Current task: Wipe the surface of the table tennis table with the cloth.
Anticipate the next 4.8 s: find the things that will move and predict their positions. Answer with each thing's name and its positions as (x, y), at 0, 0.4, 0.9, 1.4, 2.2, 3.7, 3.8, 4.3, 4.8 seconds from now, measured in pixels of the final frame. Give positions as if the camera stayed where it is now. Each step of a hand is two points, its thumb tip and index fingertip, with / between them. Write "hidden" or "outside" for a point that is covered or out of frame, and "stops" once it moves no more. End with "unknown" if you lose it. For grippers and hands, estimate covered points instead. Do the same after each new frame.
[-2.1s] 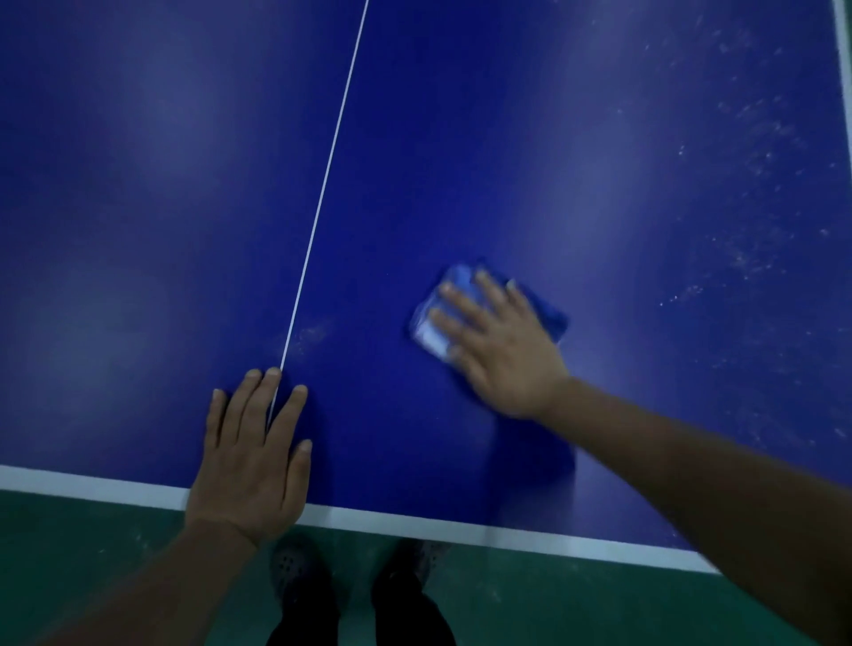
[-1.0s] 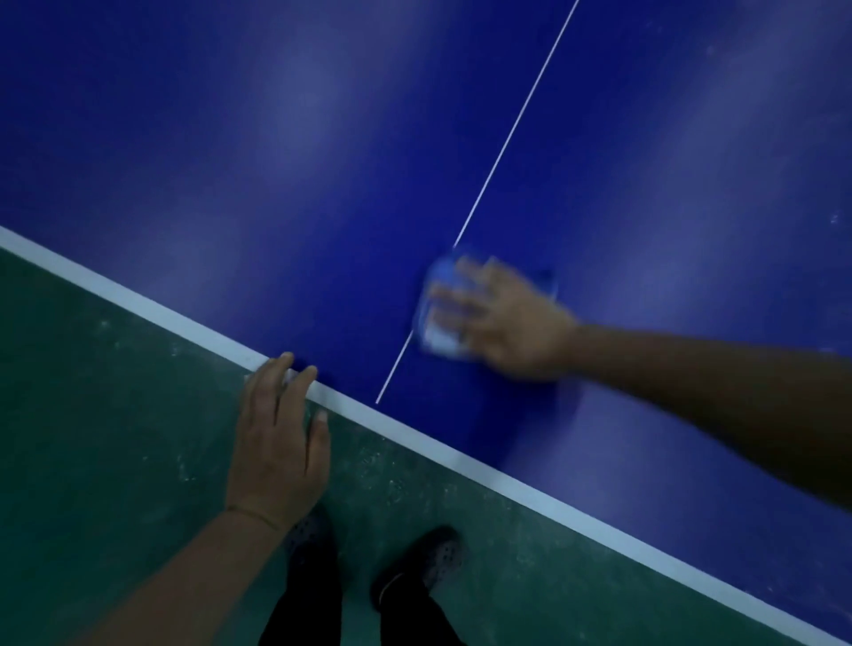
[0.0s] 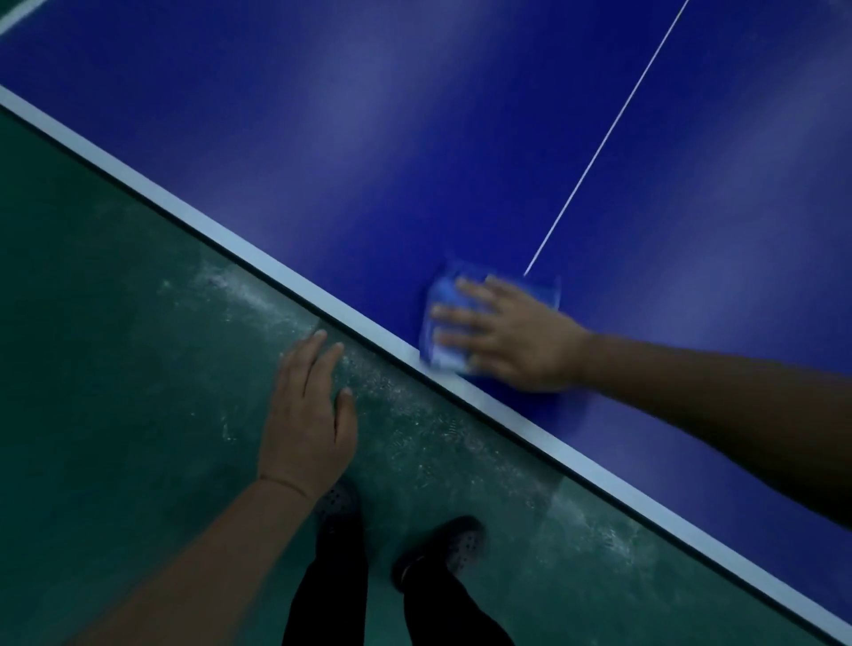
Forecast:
blue cleaning cloth: (483, 320) (476, 318) (632, 419) (645, 399) (822, 244) (834, 509) (813, 498) (819, 528) outside
left hand: (340, 388)/(332, 347) (379, 368)/(373, 325) (541, 423)/(533, 370) (559, 402)/(548, 351) (565, 393)/(547, 344) (567, 394)/(550, 338) (566, 396)/(550, 337) (593, 417)/(564, 359) (804, 593)/(769, 514)
right hand: (467, 353)/(436, 327) (434, 329)/(433, 287) (601, 424)/(602, 384) (611, 411)/(604, 369) (783, 243)/(818, 212) (803, 467)/(831, 447) (787, 456)/(818, 442) (788, 495)/(801, 464) outside

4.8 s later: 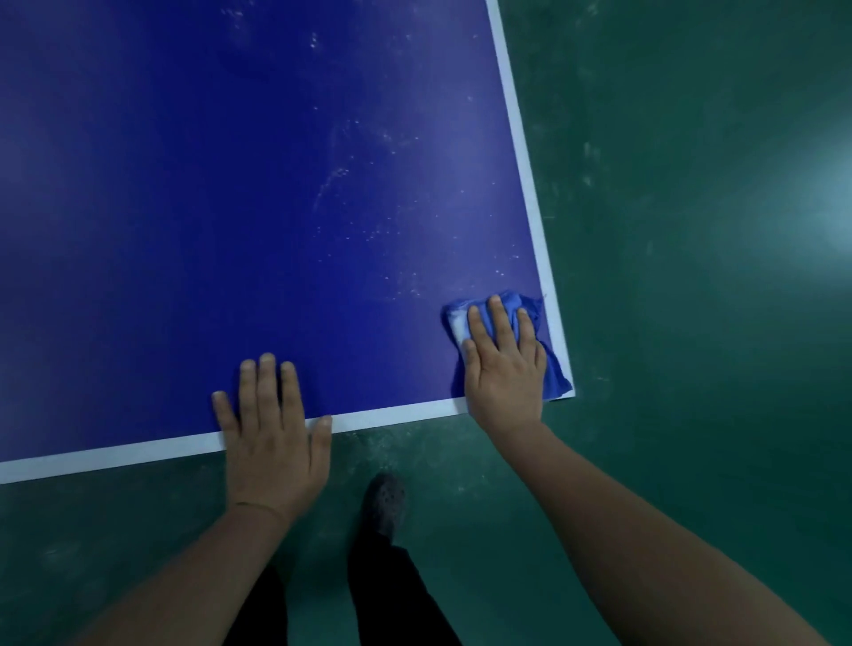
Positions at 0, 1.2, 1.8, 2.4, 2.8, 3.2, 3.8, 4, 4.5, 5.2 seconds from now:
blue cleaning cloth: (506, 345) (446, 362) (529, 336) (353, 346) (452, 234) (398, 314) (507, 225) (497, 278) (525, 288) (490, 266)
left hand: (320, 412)/(276, 367) (281, 409)/(239, 362) (220, 396)/(173, 349) (217, 395)/(168, 348) (214, 397)/(175, 358) (249, 396)/(215, 361) (290, 391)/(253, 357) (286, 393)/(250, 359) (287, 391)/(250, 357) (293, 388)/(253, 362)
right hand: (471, 342)/(476, 312) (442, 384)/(426, 354) (512, 334)/(517, 312) (331, 370)/(322, 333) (432, 241)/(432, 207) (387, 347)/(368, 310) (486, 234)/(481, 208) (474, 284)/(473, 255) (502, 292)/(504, 267) (466, 275)/(464, 249)

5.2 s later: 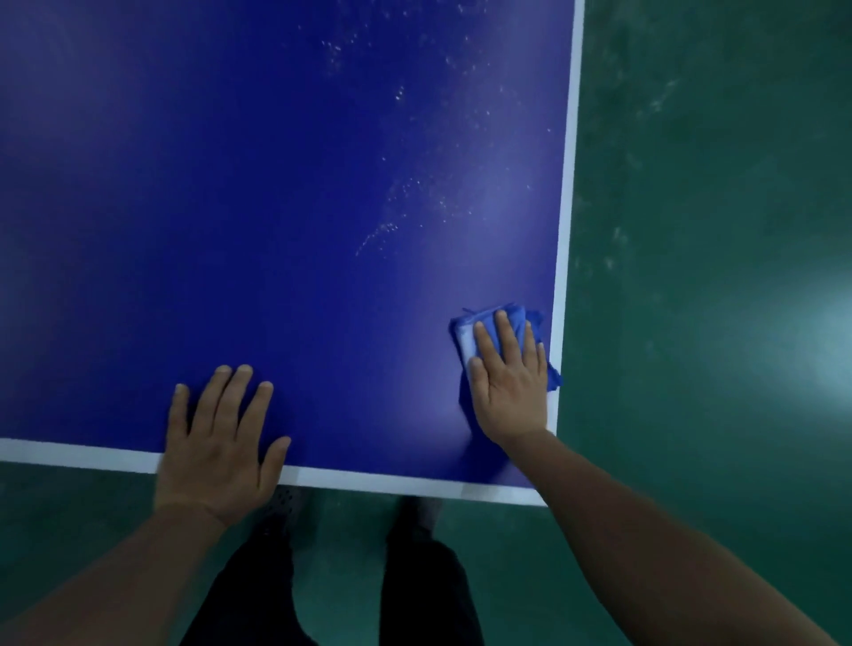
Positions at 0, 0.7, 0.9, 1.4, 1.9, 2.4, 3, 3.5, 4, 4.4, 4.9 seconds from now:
blue cleaning cloth: (503, 354) (381, 282) (350, 328) (522, 191) (535, 197) (530, 256) (511, 261) (448, 221) (516, 77) (471, 242) (495, 145)
left hand: (282, 429)/(249, 387) (340, 412)/(283, 411) (336, 408)/(278, 409) (338, 409)/(284, 406) (338, 403)/(280, 403) (337, 406)/(282, 401) (339, 406)/(282, 404) (342, 400)/(280, 406) (415, 350)/(363, 357) stops
right hand: (479, 357)/(483, 329) (364, 312)/(344, 281) (334, 366)/(310, 330) (494, 188)/(499, 163) (513, 202)/(507, 179) (513, 267)/(497, 241) (489, 271)/(480, 244) (420, 230)/(408, 197) (495, 72)/(491, 48) (473, 274)/(443, 255) (480, 149)/(460, 124)

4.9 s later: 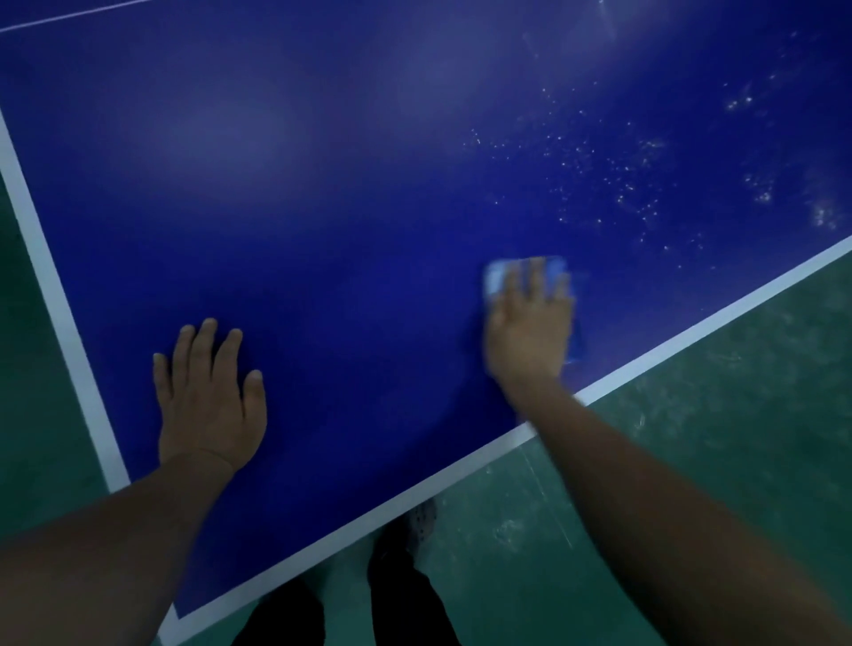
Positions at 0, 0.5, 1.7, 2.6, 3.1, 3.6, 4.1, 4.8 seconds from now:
blue cleaning cloth: (531, 312) (542, 313) (399, 141) (471, 80) (506, 92) (617, 237) (712, 286) (660, 274)
left hand: (250, 370)/(228, 334) (254, 371)/(228, 342) (361, 244)/(329, 220) (360, 246)/(328, 221) (363, 239)/(328, 215) (438, 356)/(402, 328) (455, 403)/(422, 372) (453, 403)/(422, 370)
right hand: (508, 298)/(521, 270) (506, 303)/(510, 278) (385, 162)/(361, 148) (452, 93)/(432, 77) (480, 98)/(464, 75) (589, 229)/(590, 198) (688, 267)/(698, 245) (630, 280)/(617, 258)

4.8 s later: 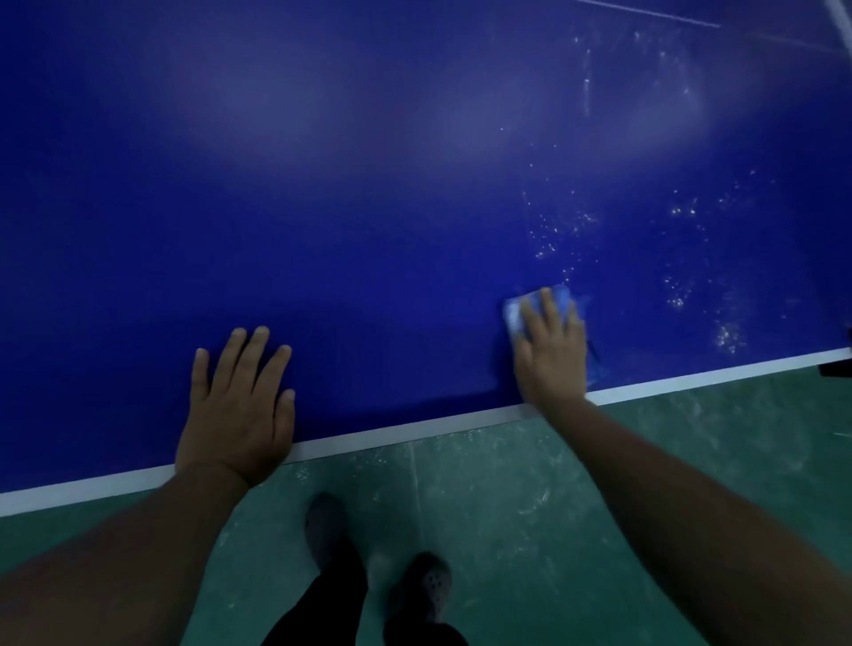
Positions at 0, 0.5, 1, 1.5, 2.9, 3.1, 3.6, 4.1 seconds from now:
blue cleaning cloth: (549, 337) (517, 299) (491, 123) (527, 26) (538, 55) (546, 178) (557, 163) (532, 175)
left hand: (285, 388)/(276, 348) (323, 350)/(307, 322) (429, 147)/(398, 122) (420, 161)/(397, 135) (419, 161)/(394, 137) (422, 159)/(397, 134) (422, 158)/(398, 132) (428, 146)/(399, 124)
right hand: (517, 332)/(519, 310) (493, 316)/(476, 287) (474, 139)/(452, 119) (507, 21)/(496, 11) (517, 55)/(503, 47) (543, 205)/(516, 195) (538, 187)/(520, 166) (513, 201)/(493, 181)

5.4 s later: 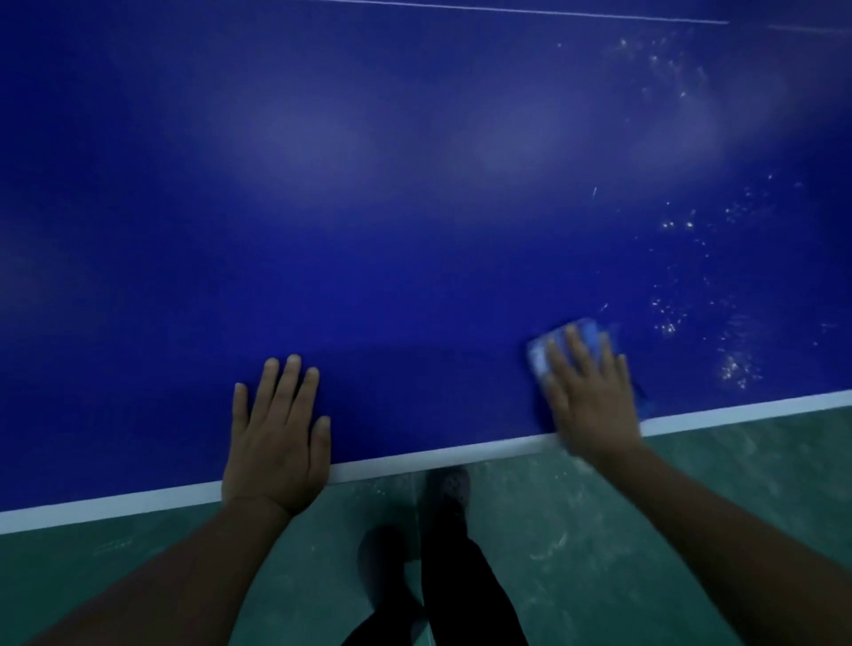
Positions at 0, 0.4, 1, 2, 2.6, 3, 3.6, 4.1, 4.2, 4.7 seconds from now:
blue cleaning cloth: (582, 374) (519, 386) (649, 381) (751, 368) (800, 381) (782, 385) (641, 372) (674, 342) (633, 323) (596, 381)
left hand: (320, 415)/(306, 372) (319, 416)/(305, 373) (433, 417)/(410, 371) (495, 402)/(474, 358) (495, 402)/(473, 359) (497, 401)/(475, 357) (498, 401)/(480, 357) (499, 403)/(479, 356) (499, 401)/(477, 356) (458, 394)/(444, 360)
right hand: (547, 373)/(551, 334) (490, 389)/(488, 358) (623, 357)/(640, 331) (728, 348)/(735, 328) (781, 357)/(800, 343) (766, 366)/(758, 351) (620, 401)/(589, 368) (636, 335)/(634, 304) (592, 319)/(592, 286) (593, 351)/(569, 353)

